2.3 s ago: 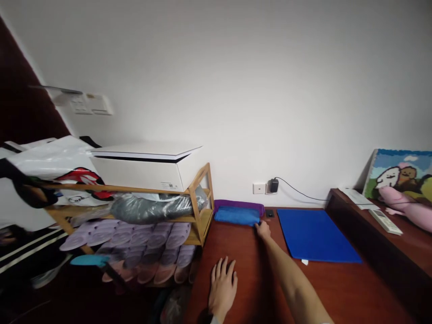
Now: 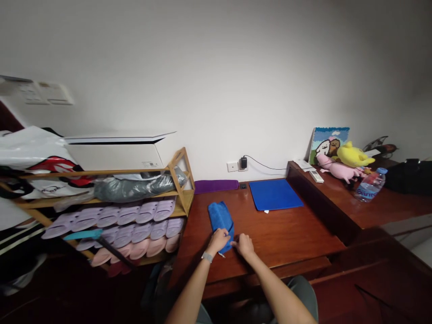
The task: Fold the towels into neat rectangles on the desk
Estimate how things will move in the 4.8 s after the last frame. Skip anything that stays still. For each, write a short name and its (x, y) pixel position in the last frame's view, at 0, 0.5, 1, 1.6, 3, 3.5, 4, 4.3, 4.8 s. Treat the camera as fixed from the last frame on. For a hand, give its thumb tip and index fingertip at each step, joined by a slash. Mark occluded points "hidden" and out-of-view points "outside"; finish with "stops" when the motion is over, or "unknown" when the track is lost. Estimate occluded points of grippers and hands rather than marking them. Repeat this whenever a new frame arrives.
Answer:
light blue towel: (221, 224) (226, 215) (228, 239) (235, 230) (244, 250) (253, 231) (247, 215) (242, 203) (243, 237)
left hand: (232, 234)/(229, 236) (171, 203)/(169, 207) (163, 200)/(154, 199) (203, 199)/(201, 194) (180, 212)/(181, 210) unknown
right hand: (232, 244)/(235, 244) (276, 200)/(276, 205) (297, 200)/(302, 204) (283, 205)/(281, 204) (325, 207)/(332, 212) (357, 210)/(356, 207) (327, 181)/(328, 182) (330, 194)/(329, 198) (315, 242)/(314, 244)

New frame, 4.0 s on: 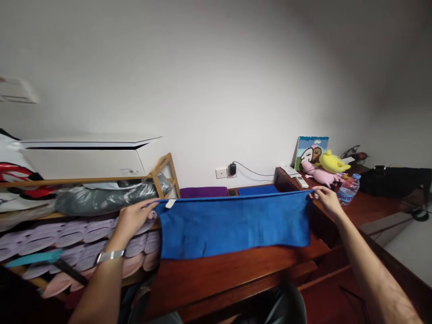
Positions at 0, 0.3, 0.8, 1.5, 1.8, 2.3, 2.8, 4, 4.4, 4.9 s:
light blue towel: (236, 224) (231, 212) (232, 248) (234, 253) (234, 256) stops
left hand: (161, 199)/(159, 199) (150, 229)/(146, 230) (162, 296)/(167, 295) (184, 277)/(185, 262) (183, 282)/(183, 264) (194, 244)/(191, 233) (192, 242)/(190, 233) stops
right hand: (311, 187)/(313, 188) (315, 200)/(315, 203) (303, 248)/(303, 251) (281, 244)/(279, 236) (279, 244)/(278, 235) (243, 233)/(243, 223) (278, 224)/(280, 218) (238, 231)/(238, 221) (272, 226)/(274, 219) (281, 223)/(284, 217)

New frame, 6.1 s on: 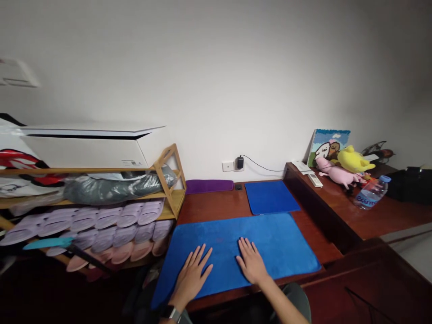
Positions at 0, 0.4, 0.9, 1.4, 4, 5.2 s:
light blue towel: (236, 254) (237, 252) (240, 254) (239, 254) (206, 261) (202, 259)
right hand: (241, 255)/(241, 239) (296, 245)/(297, 235) (270, 222)/(273, 214) (287, 221)/(290, 214) (188, 216)/(182, 218) (199, 214)/(199, 213)

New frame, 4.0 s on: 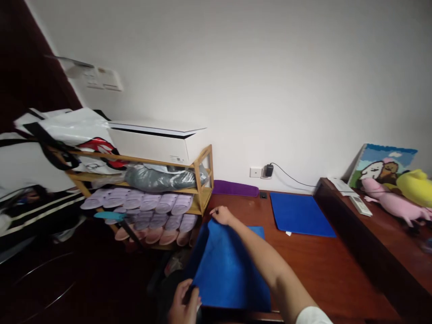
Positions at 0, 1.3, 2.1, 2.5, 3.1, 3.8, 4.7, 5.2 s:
light blue towel: (228, 265) (227, 264) (253, 246) (262, 257) (253, 273) (245, 261) (247, 257) (242, 259)
left hand: (197, 285)/(199, 282) (179, 275)/(183, 276) (214, 212)/(210, 208) (214, 226)/(208, 223) (221, 212)/(219, 212) (240, 241)/(241, 230) (229, 244)/(226, 231) (259, 241)/(261, 230)
right hand: (215, 214)/(210, 215) (228, 216)/(228, 215) (303, 214)/(297, 210) (330, 243)/(321, 238) (297, 225)/(292, 223) (253, 258)/(259, 245) (266, 241)/(268, 230) (265, 238)/(267, 227)

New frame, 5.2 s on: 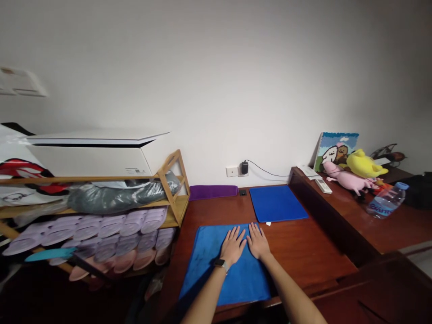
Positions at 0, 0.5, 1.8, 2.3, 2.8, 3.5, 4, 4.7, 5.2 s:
light blue towel: (227, 263) (226, 260) (223, 260) (224, 259) (225, 257) (225, 270) (238, 280) (283, 187) (277, 200)
left hand: (242, 240)/(243, 229) (203, 237)/(200, 227) (243, 263)/(243, 247) (196, 280)/(193, 262) (207, 284)/(207, 266) unknown
right hand: (247, 236)/(249, 225) (246, 232)/(247, 222) (247, 255)/(248, 241) (248, 257)/(250, 242) (250, 269)/(251, 252) (272, 299)/(262, 292) (309, 257)/(293, 250) (316, 171)/(314, 173) (303, 209)/(303, 213)

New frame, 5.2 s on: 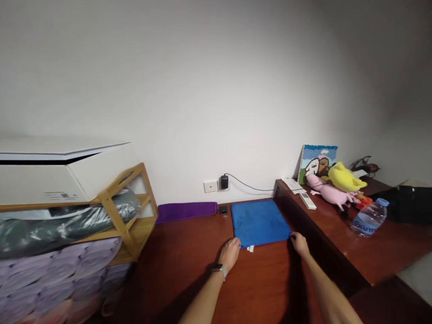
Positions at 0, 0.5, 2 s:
purple towel: (187, 212) (187, 212) (189, 287)
left hand: (241, 242)/(244, 246) (218, 259)/(224, 251) (168, 297)/(173, 299)
right hand: (290, 230)/(290, 235) (293, 239)/(290, 236) outside/(199, 317)

